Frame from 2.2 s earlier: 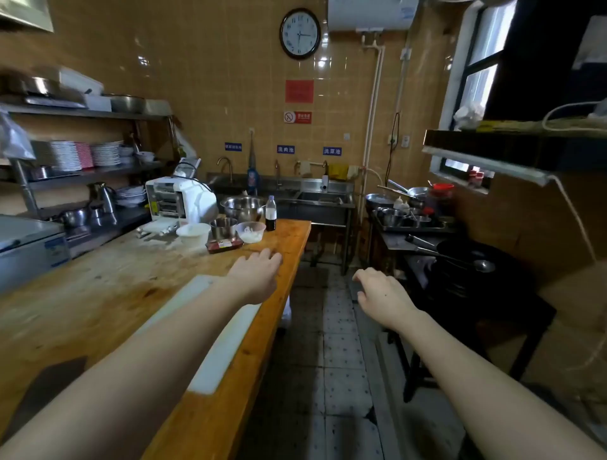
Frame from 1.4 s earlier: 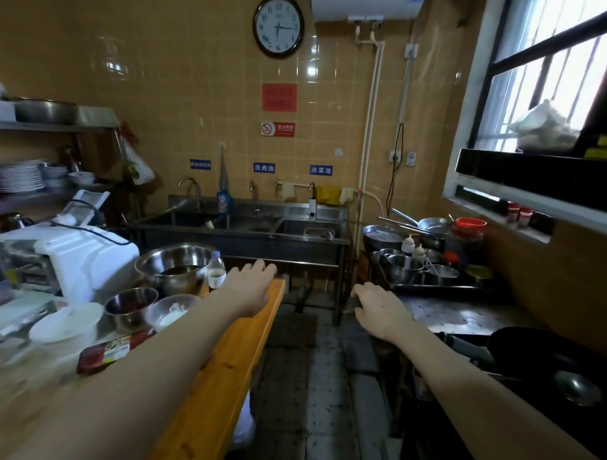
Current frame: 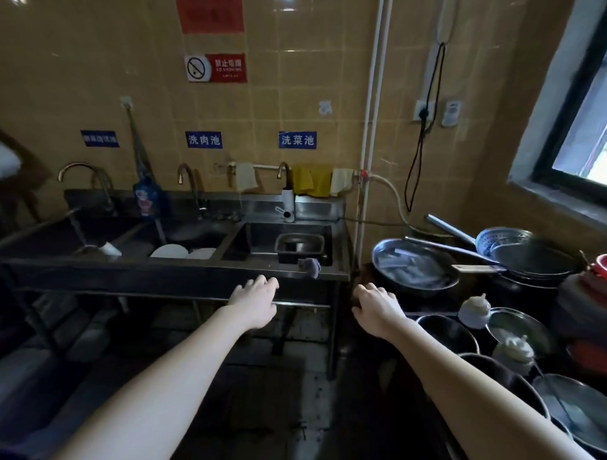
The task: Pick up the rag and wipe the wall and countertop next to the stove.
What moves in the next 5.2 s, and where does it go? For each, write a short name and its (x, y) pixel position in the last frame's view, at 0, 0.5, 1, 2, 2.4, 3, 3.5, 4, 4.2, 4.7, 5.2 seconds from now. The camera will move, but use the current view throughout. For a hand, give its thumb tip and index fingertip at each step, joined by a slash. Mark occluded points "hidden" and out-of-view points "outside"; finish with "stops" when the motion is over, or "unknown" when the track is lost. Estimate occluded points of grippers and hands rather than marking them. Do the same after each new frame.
gray rag: (310, 267) (310, 267) (310, 267) (308, 263) (341, 264) (419, 327) outside outside outside hidden hidden
left hand: (273, 301)/(275, 284) (253, 257)/(255, 251) (262, 253)/(263, 250) (276, 238)/(279, 237) (313, 243)/(319, 242) (397, 276)/(408, 275) (519, 383)/(546, 389) outside outside outside outside
right hand: (355, 305)/(358, 293) (319, 263)/(321, 253) (310, 256)/(313, 253) (311, 258)/(306, 257) (344, 265)/(341, 259) (419, 330)/(421, 322) outside outside outside unknown

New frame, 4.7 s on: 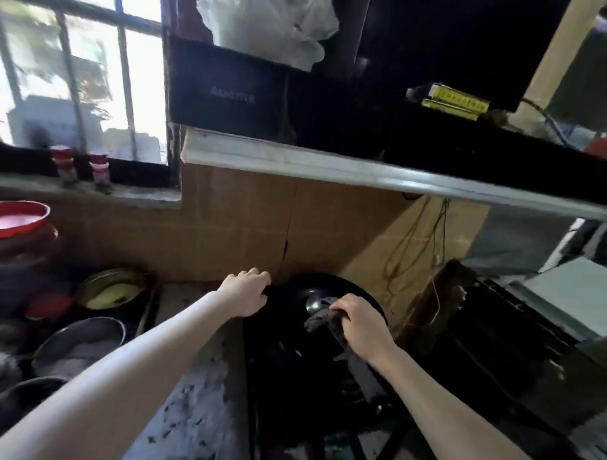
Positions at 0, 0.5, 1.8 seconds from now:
gray rag: (327, 320) (339, 314) (336, 245)
left hand: (265, 293)/(268, 279) (274, 283)/(273, 267) (295, 259)/(283, 249)
right hand: (345, 310)/(329, 307) (352, 300)/(338, 299) (333, 235)/(330, 238)

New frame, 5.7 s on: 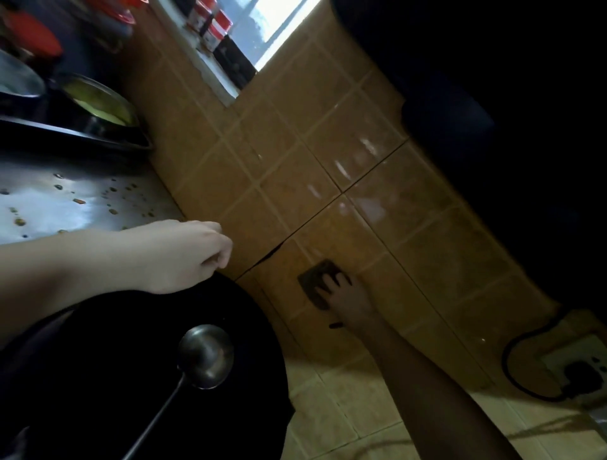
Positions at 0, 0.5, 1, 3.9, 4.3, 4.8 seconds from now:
gray rag: (319, 283) (326, 174) (301, 198) outside outside outside
right hand: (330, 316)/(317, 283) (318, 211)/(323, 173) (305, 234)/(301, 195) outside outside outside

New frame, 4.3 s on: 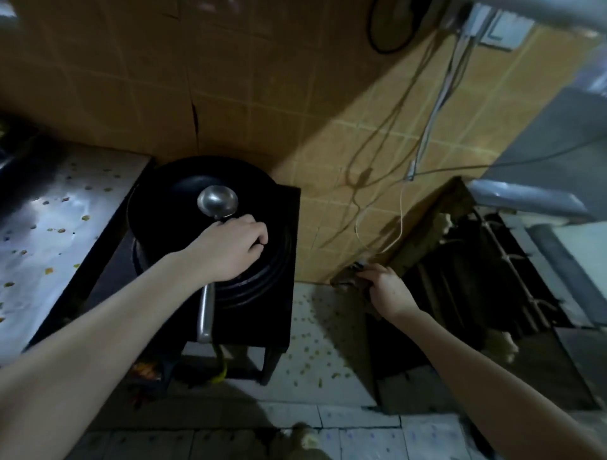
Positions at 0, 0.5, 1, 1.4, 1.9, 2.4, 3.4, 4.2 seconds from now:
gray rag: (357, 278) (409, 335) (432, 337) (410, 345) (361, 338) (330, 328) (287, 291) (295, 293)
left hand: (265, 240)/(268, 238) (338, 284)/(335, 286) (372, 316)/(370, 318) (361, 337)/(360, 332) (328, 338)/(329, 331) (301, 335)/(305, 326) (289, 324)/(289, 316) (290, 327)/(290, 321)
right hand: (377, 284)/(356, 272) (427, 342)/(409, 327) (446, 341)/(430, 330) (423, 347)/(409, 339) (366, 338)/(360, 330) (336, 327)/(333, 322) (287, 302)/(284, 292) (300, 300)/(294, 292)

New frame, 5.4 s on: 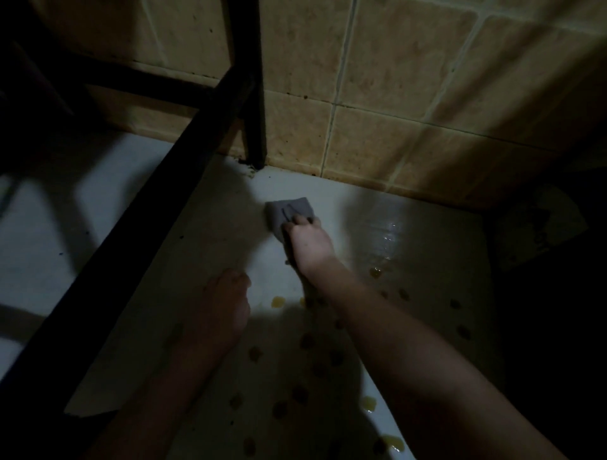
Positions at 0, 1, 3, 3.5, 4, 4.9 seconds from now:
gray rag: (288, 217) (407, 275) (336, 328) (251, 353) (336, 365) (388, 427)
left hand: (249, 291)/(252, 273) (241, 335)/(248, 320) unknown
right hand: (292, 256)/(287, 228) (401, 295)/(398, 281) (321, 388)/(330, 340) (273, 372)/(260, 365) (349, 403)/(336, 378) outside/(375, 432)

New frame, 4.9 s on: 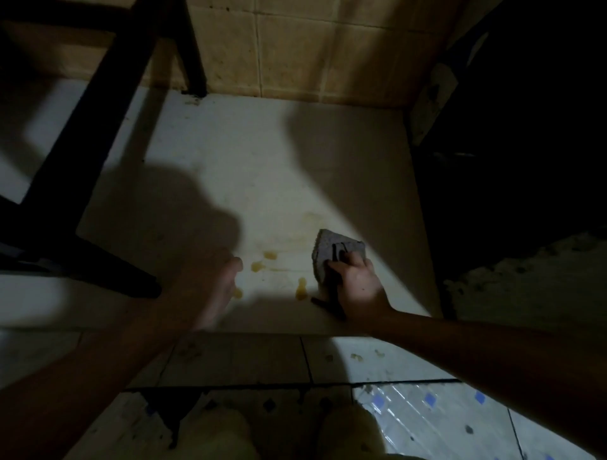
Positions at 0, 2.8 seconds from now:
gray rag: (335, 257) (307, 278)
left hand: (230, 277)/(236, 270) (210, 279)/(216, 274)
right hand: (328, 288)/(327, 265) (317, 304)/(303, 288)

